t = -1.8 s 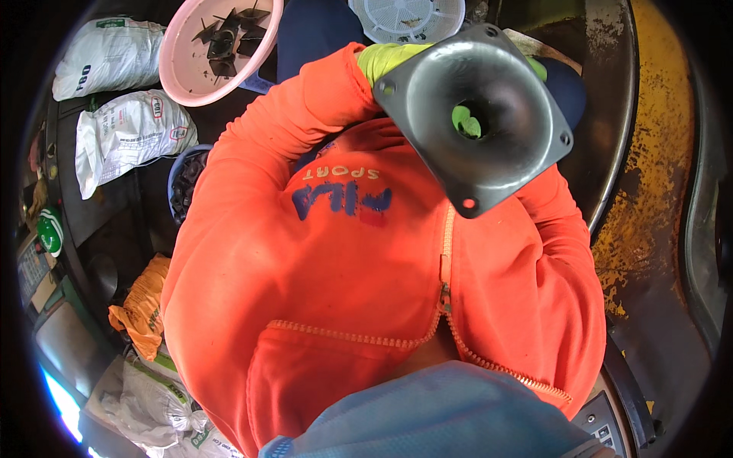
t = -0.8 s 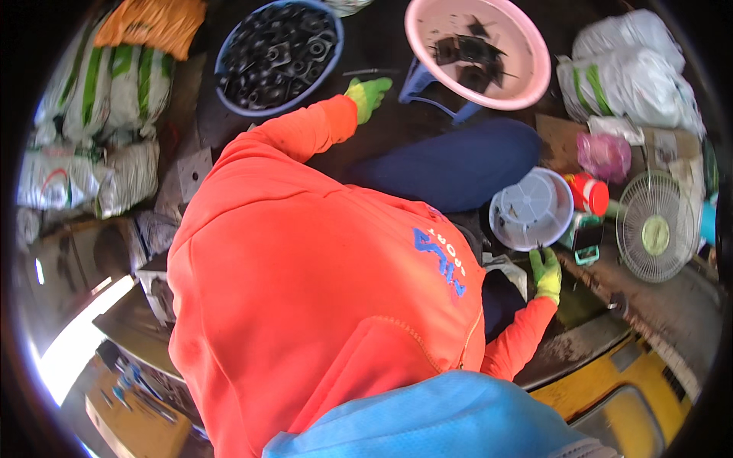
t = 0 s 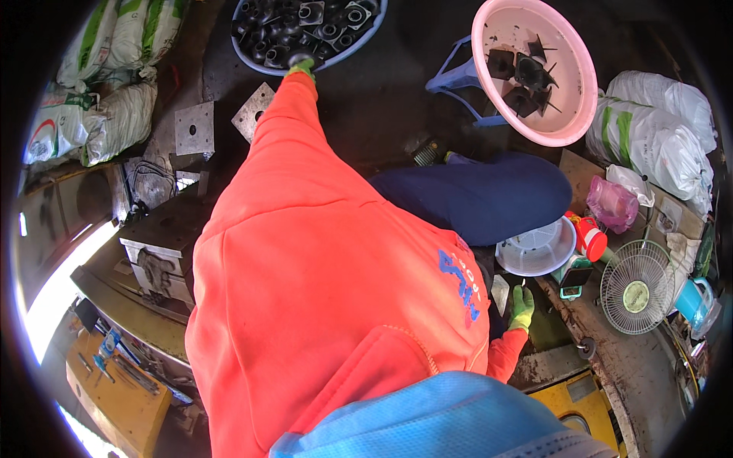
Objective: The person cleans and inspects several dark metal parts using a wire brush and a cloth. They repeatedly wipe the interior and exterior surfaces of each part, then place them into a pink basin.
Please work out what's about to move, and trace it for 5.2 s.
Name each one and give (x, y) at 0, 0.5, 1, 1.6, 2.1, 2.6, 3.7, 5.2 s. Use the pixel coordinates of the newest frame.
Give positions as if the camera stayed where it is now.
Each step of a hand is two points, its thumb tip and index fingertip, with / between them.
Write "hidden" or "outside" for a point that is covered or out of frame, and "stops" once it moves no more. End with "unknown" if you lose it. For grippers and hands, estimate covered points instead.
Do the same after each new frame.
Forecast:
small green-handled trimming knife: (523, 284) (521, 282) (547, 288) (562, 341) (570, 343) stops
green work glove with yellow cuff: (301, 70) (313, 80) (400, 105) (589, 260) (569, 256) (569, 278) (574, 278) (566, 282)
left hand: (313, 58)/(308, 64) (325, 76)/(318, 73) (420, 98)/(417, 102) (598, 282)/(586, 281) (575, 273)/(575, 276) (579, 288)/(583, 296) (570, 301)/(586, 297) (566, 305)/(573, 320)
right hand: (515, 287)/(519, 286) (514, 288)/(517, 283) (540, 288)/(545, 285) (561, 335)/(562, 339) (566, 340)/(568, 347) (566, 296)/(558, 288) (580, 307)/(573, 295) (577, 302)/(580, 298)

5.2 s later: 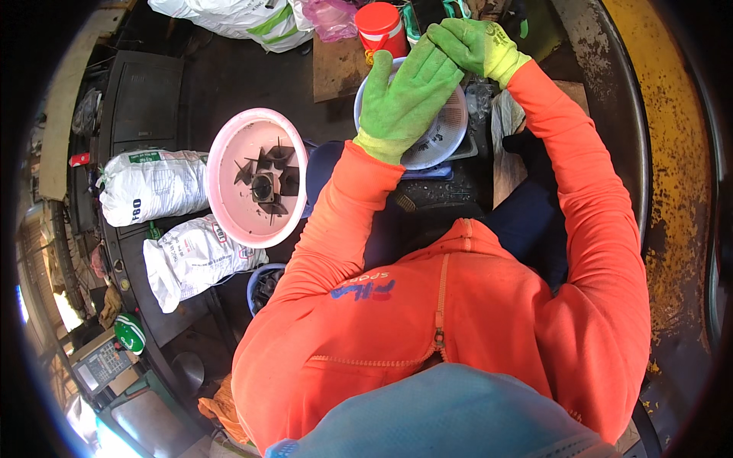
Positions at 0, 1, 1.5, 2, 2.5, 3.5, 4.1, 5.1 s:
pale blue plastic colander: (418, 120) (418, 120) (407, 99) (416, 100) (311, 62) (328, 69) stops
green work glove with yellow cuff: (407, 100) (478, 38) (506, 70) (525, 52) (512, 65) (456, 94) (460, 107) (460, 107)
left hand: (436, 87)/(452, 63) (393, 70)/(394, 45) (357, 99)/(347, 78) (357, 111)/(360, 82) (311, 90)/(311, 89) (362, 65)/(348, 58) (416, 59)/(411, 62) (375, 134)/(372, 123)
right hand: (440, 40)/(433, 34) outside (499, 17)/(510, 31) (525, 10)/(525, 16) (510, 24)/(524, 38) (465, 73)/(482, 57) unknown

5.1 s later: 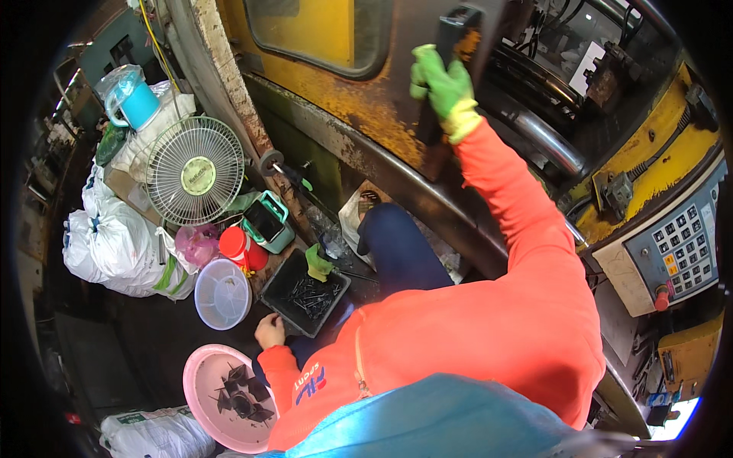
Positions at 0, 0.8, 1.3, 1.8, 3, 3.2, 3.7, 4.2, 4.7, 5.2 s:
black square-flanged horn part: hidden hidden hidden (418, 22) (246, 438) (231, 427) stops
yellow sliding machine door with window: (338, 40) (287, 36) (287, 36) (287, 36) outside outside (311, 3) outside outside outside
left hand: (277, 320)/(271, 315) (305, 361)/(281, 354) (313, 354)/(300, 346) (322, 158)/(326, 138) (243, 435)/(244, 443) (245, 396)/(237, 399) (295, 355)/(282, 352) (342, 331)/(331, 329) (338, 332)/(330, 333) (325, 335)/(319, 333)
right hand: (418, 51)/(415, 59) (539, 26)/(542, 29) (536, 23)/(540, 29) (453, 42)/(442, 29) (359, 32)/(357, 33) (365, 39)/(364, 38) (434, 112)/(458, 83) (499, 43)/(520, 20) (564, 74)/(566, 55) (540, 70)/(545, 46)

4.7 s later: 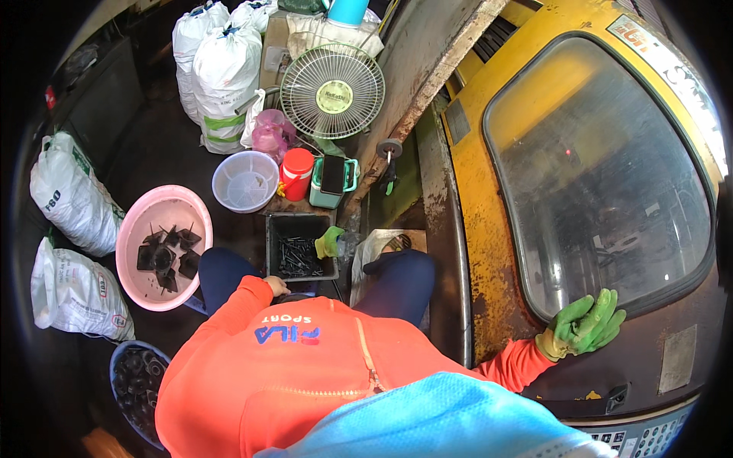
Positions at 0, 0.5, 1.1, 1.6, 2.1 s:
left hand: (290, 295)/(284, 289) (281, 286)/(277, 280) (278, 285)/(275, 279) stops
right hand: (599, 301)/(611, 292) (590, 286)/(607, 277) (585, 285)/(598, 274) (586, 283)/(595, 272) (584, 279)/(595, 268)

